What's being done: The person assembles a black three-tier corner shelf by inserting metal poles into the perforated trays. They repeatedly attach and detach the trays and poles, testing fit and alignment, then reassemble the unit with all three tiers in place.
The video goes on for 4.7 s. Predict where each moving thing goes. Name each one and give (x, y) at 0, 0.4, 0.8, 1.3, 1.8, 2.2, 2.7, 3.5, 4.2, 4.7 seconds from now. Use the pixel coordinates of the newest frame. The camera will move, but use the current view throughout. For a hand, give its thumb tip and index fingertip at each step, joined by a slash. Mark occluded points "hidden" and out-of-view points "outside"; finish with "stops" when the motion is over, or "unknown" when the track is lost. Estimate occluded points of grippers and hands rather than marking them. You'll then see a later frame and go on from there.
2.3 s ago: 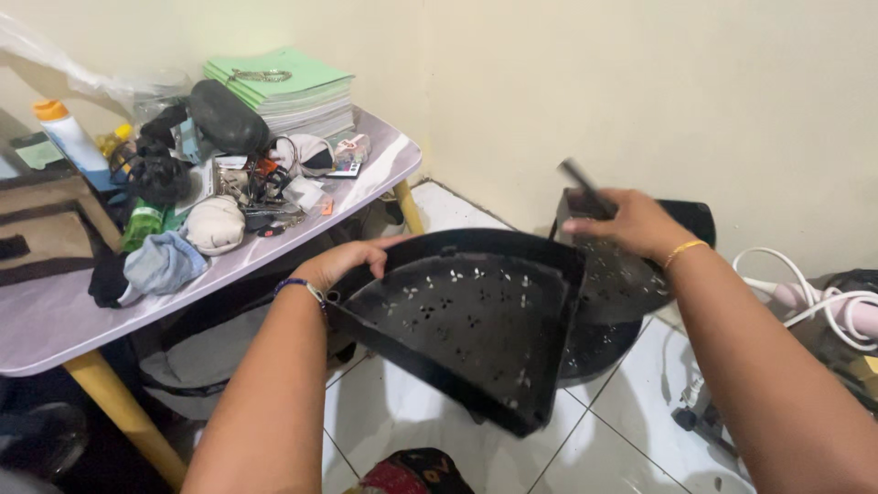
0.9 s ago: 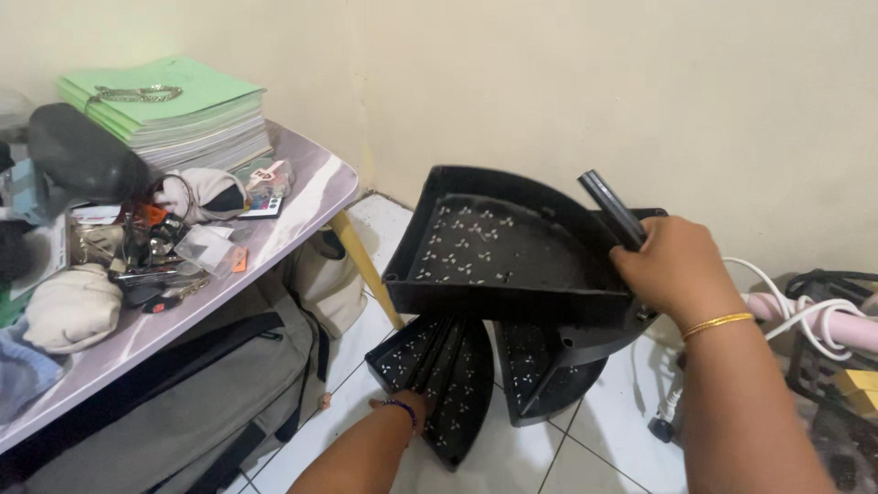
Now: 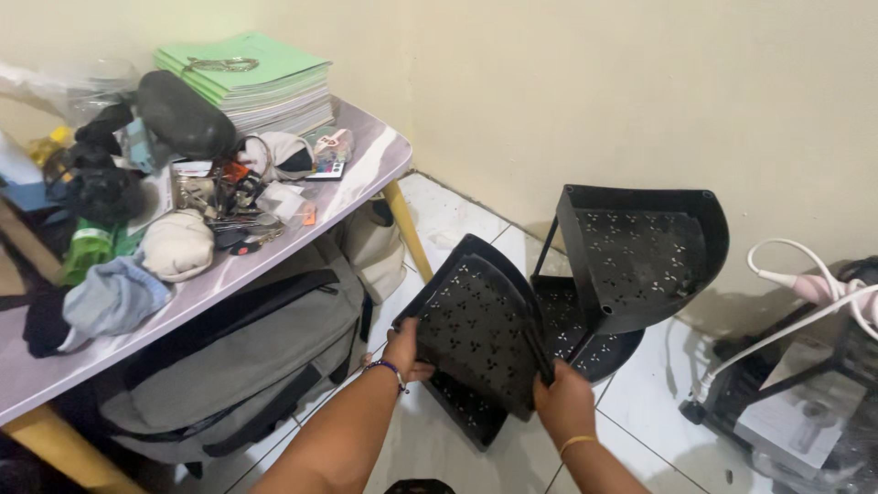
black perforated corner tray: (473, 327) (483, 335) (472, 331) (453, 308) (458, 297) (468, 327) (483, 312) (494, 305) (481, 314) (483, 328)
bunch of black poles: (540, 357) (531, 382) (530, 357) (484, 332) (477, 344) stops
left hand: (413, 326)/(418, 338) (428, 349)/(407, 344) (423, 354)/(401, 341) (426, 353)/(411, 337) (428, 349)/(409, 338) (422, 349)/(394, 337) (418, 324)/(407, 301) (405, 322)/(404, 317) (403, 350)/(396, 329) (395, 339)/(400, 325)
right hand: (538, 370)/(544, 368) (517, 408)/(529, 414) (504, 332)/(510, 345) (487, 327)/(494, 307) (513, 346)/(517, 328) (503, 405)/(517, 399) (510, 399)/(519, 393) (505, 396)/(516, 383) (488, 391)/(513, 395) (481, 397)/(502, 405)

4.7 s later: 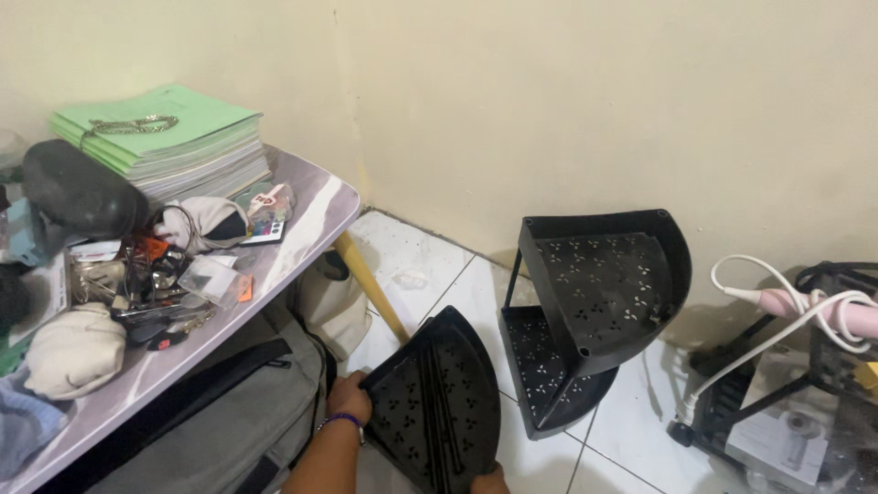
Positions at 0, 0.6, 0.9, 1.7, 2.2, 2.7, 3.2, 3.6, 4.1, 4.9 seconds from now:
black perforated corner tray: (434, 401) (513, 461) outside stops
black two-tier corner shelf: (587, 316) (587, 316) (575, 329) (598, 326) (595, 355) (597, 335) (614, 245) (601, 211) (591, 218) (606, 187)
left hand: (359, 391)/(365, 373) (436, 325)/(438, 317) (502, 322)/(501, 307) (537, 361)/(531, 356) (528, 312)/(529, 312) (535, 269)/(532, 291) (383, 195)/(372, 239) (413, 220)/(328, 237) (580, 321)/(494, 350) (558, 306)/(477, 314)
right hand: (457, 444)/(482, 447) (514, 461)/(515, 470) (581, 414)/(568, 413) (560, 338)/(584, 330) (601, 287)/(606, 258) (636, 292)/(636, 288) (719, 194)/(696, 216) (761, 190)/(744, 238) (666, 230)/(648, 280) (635, 248)/(640, 307)

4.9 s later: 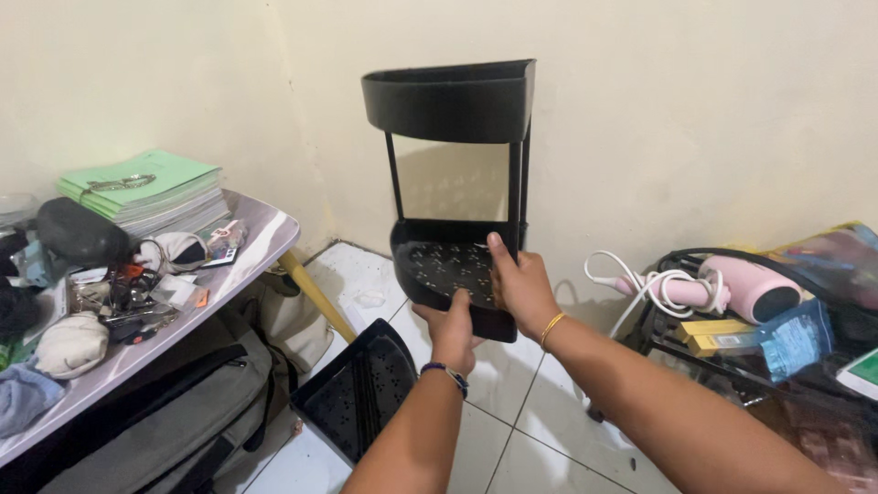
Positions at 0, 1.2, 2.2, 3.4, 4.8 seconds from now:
black two-tier corner shelf: (456, 199) (493, 195) (474, 191) (471, 169) (472, 184)
left hand: (466, 292)/(415, 309) (472, 301)/(432, 305) (469, 302)/(457, 309) (356, 301)/(400, 297) (478, 283)/(487, 290)
right hand: (495, 240)/(505, 281) (485, 252)/(480, 289) (451, 272)/(482, 298) (566, 192)/(562, 231) (499, 223)/(523, 263)

